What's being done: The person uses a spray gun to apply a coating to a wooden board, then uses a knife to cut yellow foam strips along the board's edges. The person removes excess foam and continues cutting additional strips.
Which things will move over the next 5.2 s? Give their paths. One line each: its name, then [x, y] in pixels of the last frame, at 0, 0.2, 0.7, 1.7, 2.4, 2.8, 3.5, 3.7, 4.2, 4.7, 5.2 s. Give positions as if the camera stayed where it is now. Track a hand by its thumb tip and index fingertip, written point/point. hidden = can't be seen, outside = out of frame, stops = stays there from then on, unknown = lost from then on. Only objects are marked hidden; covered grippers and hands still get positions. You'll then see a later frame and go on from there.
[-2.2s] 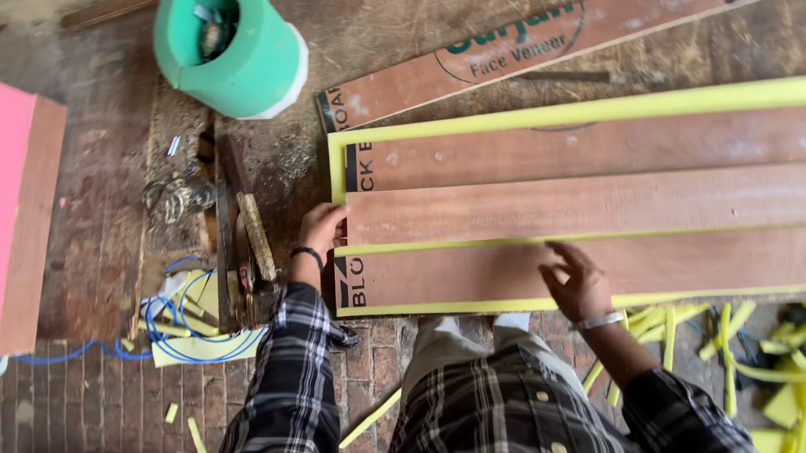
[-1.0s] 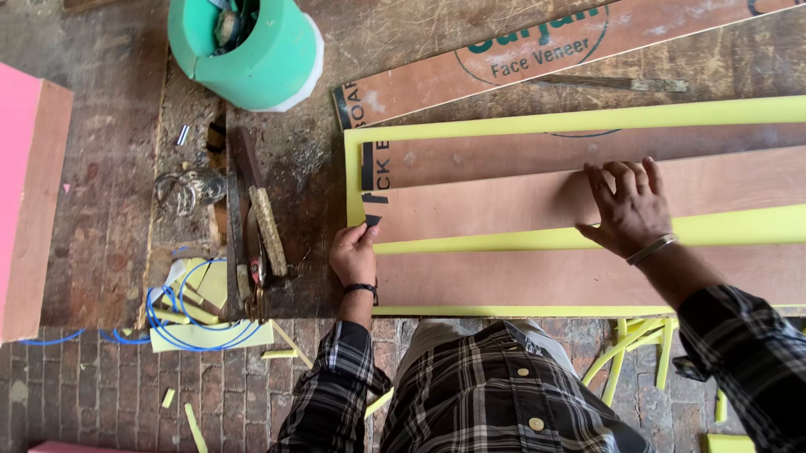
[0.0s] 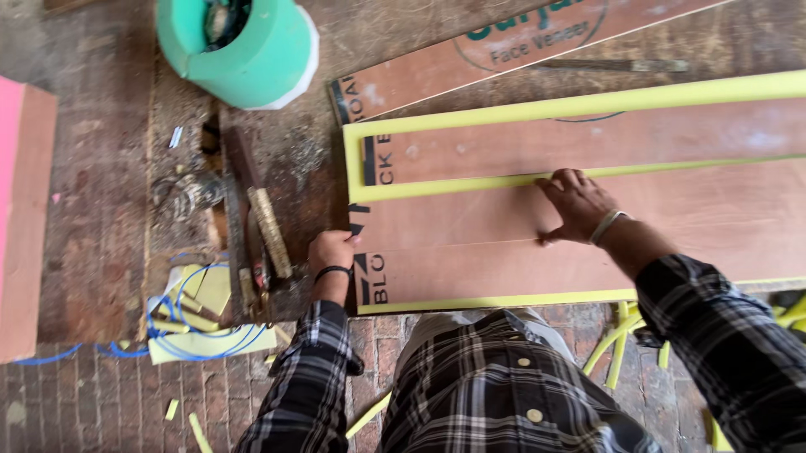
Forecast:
wooden plank with black triangle mark: [586, 209] [617, 204] [635, 207] [611, 199] stops
wooden plank printed CK B: [592, 143] [592, 143] [592, 143] [592, 143] [610, 139] [626, 129] [611, 114] [599, 115] [565, 128] [556, 142] [602, 139]
left hand: [360, 237]/[350, 235] [355, 239]/[342, 232] [503, 216]/[499, 183] [593, 194]/[578, 181] [365, 146]/[359, 156] [356, 140]/[356, 169] [361, 186]/[362, 198] [356, 181]/[365, 199] [350, 162]/[337, 167] [351, 182]/[343, 179] [354, 184]/[343, 182]
right hand: [546, 247]/[541, 178] [536, 244]/[535, 178] [556, 248]/[565, 187] [701, 170]/[698, 162] [563, 214]/[561, 200] [602, 187]/[628, 159] [614, 141]/[644, 81] [610, 143]/[633, 77] [598, 171]/[599, 100] [589, 180]/[585, 114] [586, 182]/[578, 117]

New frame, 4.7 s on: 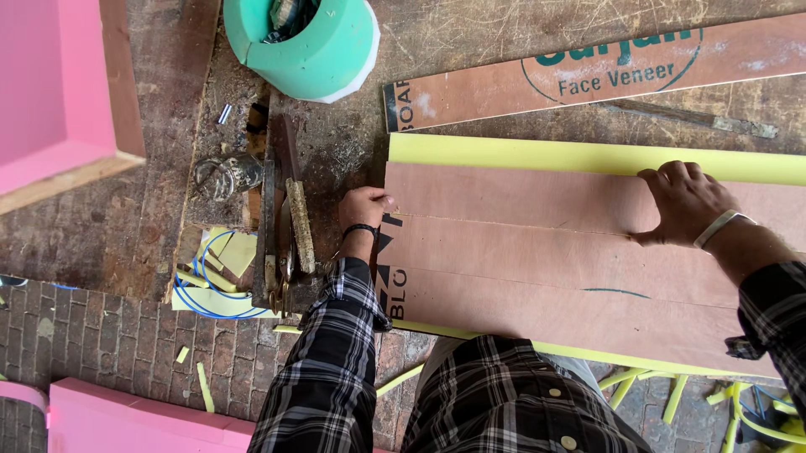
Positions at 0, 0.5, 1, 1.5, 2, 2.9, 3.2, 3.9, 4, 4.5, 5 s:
wooden plank printed CK B: [611, 205] [660, 215] [709, 222] [759, 202] stops
long dark hacksaw-blade knife: [690, 116] [690, 116] [690, 116] [690, 116] [690, 116] [711, 110] [673, 120] outside outside outside outside
left hand: [392, 198]/[385, 192] [395, 200]/[384, 195] [616, 246]/[610, 192] [591, 213]/[584, 195] [607, 228]/[599, 213] [593, 213]/[582, 201] [613, 227]/[600, 206] [604, 217]/[594, 191] [614, 212]/[606, 183] outside outside
right hand: [637, 243]/[650, 172] [633, 246]/[643, 176] [630, 242]/[645, 184] outside outside [787, 152]/[791, 131] [736, 135]/[740, 122] outside outside outside outside

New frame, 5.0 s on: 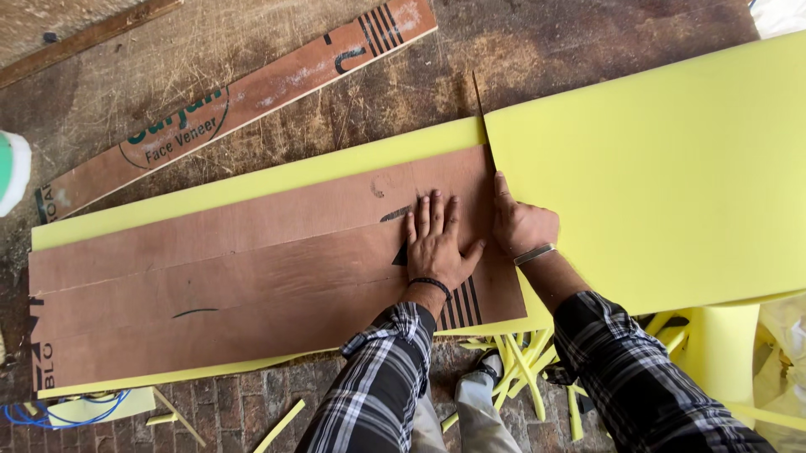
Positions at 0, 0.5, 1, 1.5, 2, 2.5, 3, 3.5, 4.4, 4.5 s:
long dark hacksaw-blade knife: [489, 145] [518, 301] [566, 416] [372, 270] [143, 231] [103, 249] [189, 223] [273, 223] [608, 136] [577, 91]
large yellow foam sheet: [630, 195] [630, 195] [630, 195] [630, 195] [630, 195] [630, 195] [630, 195] [630, 195] [673, 212] [614, 207]
left hand: [480, 242]/[453, 193] [475, 241]/[451, 194] [435, 298]/[409, 262] [318, 328]/[290, 308] [168, 253]/[136, 256] [144, 250]/[116, 248] [150, 261]/[125, 253] [303, 231]/[238, 237] [293, 199]/[267, 221] [290, 218]/[319, 211]
right hand: [499, 203]/[499, 171] [528, 359]/[530, 328] outside [425, 321]/[411, 299] [169, 233]/[141, 218] [105, 239]/[73, 241] [205, 213]/[174, 218] [312, 207]/[282, 206] [685, 156]/[654, 135] [629, 181]/[616, 163]

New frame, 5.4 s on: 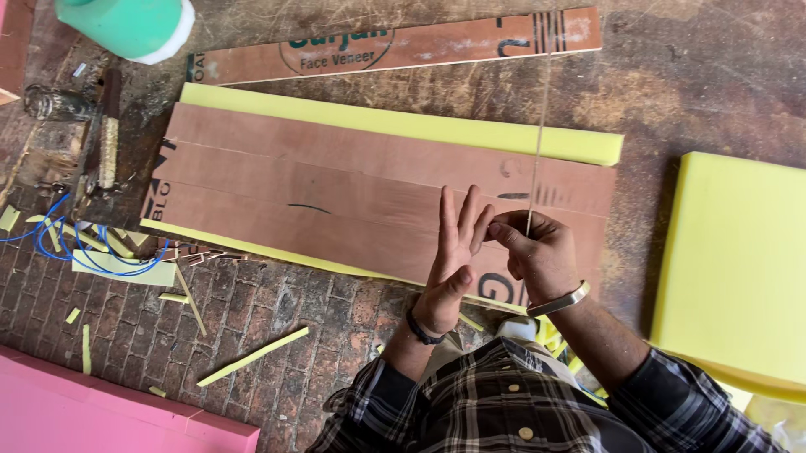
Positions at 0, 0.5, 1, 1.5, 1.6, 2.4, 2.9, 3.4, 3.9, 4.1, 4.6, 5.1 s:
long dark hacksaw-blade knife: [538, 145] [473, 154] [425, 184] [240, 257] [215, 263] [192, 238] [222, 246] [296, 254] [386, 271] [379, 268] [408, 284] [356, 273]
long thin yellow foam strip: hidden hidden hidden hidden hidden [257, 241] [282, 245] [297, 249] [329, 262] [329, 258] [359, 271] [344, 267]
left hand: [466, 272]/[444, 188] [302, 273]/[350, 211] [291, 275]/[326, 274] [244, 310]/[255, 306] [236, 300]/[246, 297] [217, 240]/[226, 242] [217, 241]/[222, 241] [218, 252]/[220, 250] [206, 287]/[211, 286] [253, 284]/[258, 284] [362, 276]/[366, 280] [348, 273]/[354, 277]
right hand: [499, 227]/[496, 227] [463, 242]/[460, 259] [456, 258]/[443, 258] [285, 284]/[272, 262] [257, 282]/[240, 259] [220, 246]/[197, 235] [244, 251]/[224, 241] [325, 267]/[292, 253] [417, 287]/[387, 269] [417, 281]/[392, 268] [445, 303]/[418, 283] [396, 288]/[363, 270]

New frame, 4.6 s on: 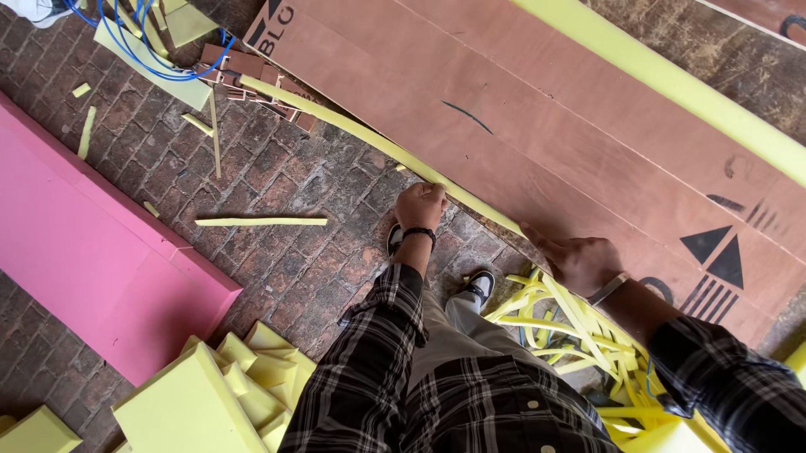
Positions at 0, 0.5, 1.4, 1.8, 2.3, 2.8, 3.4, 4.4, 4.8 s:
long dark hacksaw-blade knife: [506, 216] [444, 178] [604, 293] [631, 297] [701, 347] [706, 408] [562, 220] outside outside
long thin yellow foam strip: [435, 177] [418, 165] [441, 207] [453, 229] [460, 235] [346, 257] [291, 314] [295, 247] [295, 247]
left hand: [439, 184]/[440, 190] [422, 174]/[425, 181] [390, 191]/[397, 199] [379, 226]/[385, 231] [349, 221]/[361, 227] [297, 270]/[310, 272] [251, 314]/[240, 309] [411, 53]/[365, 22] [399, 50]/[355, 21]
right hand: [535, 252]/[522, 220] [480, 213]/[453, 179] [639, 323]/[615, 295] [662, 331]/[648, 302] [751, 400]/[730, 362] outside/[730, 419] [607, 290]/[604, 262] outside [374, 10]/outside

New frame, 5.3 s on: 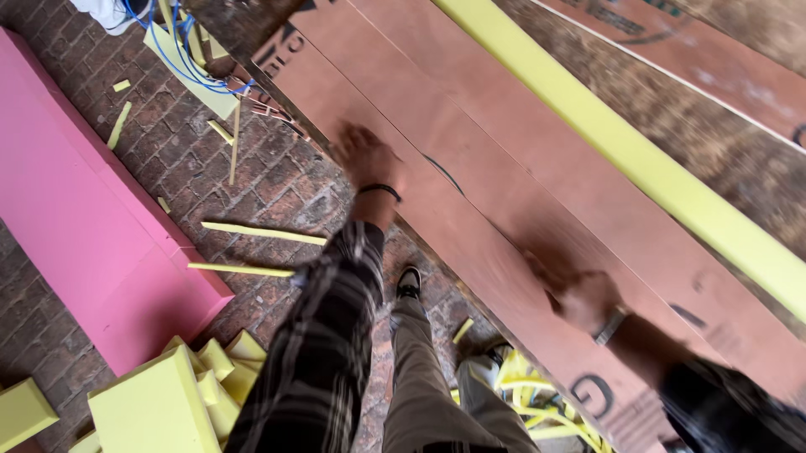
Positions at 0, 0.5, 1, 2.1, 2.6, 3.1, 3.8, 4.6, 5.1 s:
wooden plank printed BLO: [466, 239] [466, 239] [466, 239] [466, 239] [466, 239] [466, 239] [466, 239] [466, 239] [452, 214]
long dark hacksaw-blade knife: [504, 237] [645, 394] outside outside outside [509, 111] [666, 324] [744, 408] [654, 320]
left hand: [410, 158]/[371, 125] [491, 276]/[440, 215] [485, 271]/[436, 207] [444, 98]/[410, 63] [440, 92]/[409, 58] [418, 87]/[402, 53] [537, 238]/[491, 159] [495, 256]/[499, 185] [446, 249]/[484, 219]
right hand: [546, 283]/[524, 251] outside/[661, 410] outside [415, 34]/[401, 3] outside [521, 140]/[496, 102] [703, 370]/[694, 343] outside [572, 367]/[619, 364]

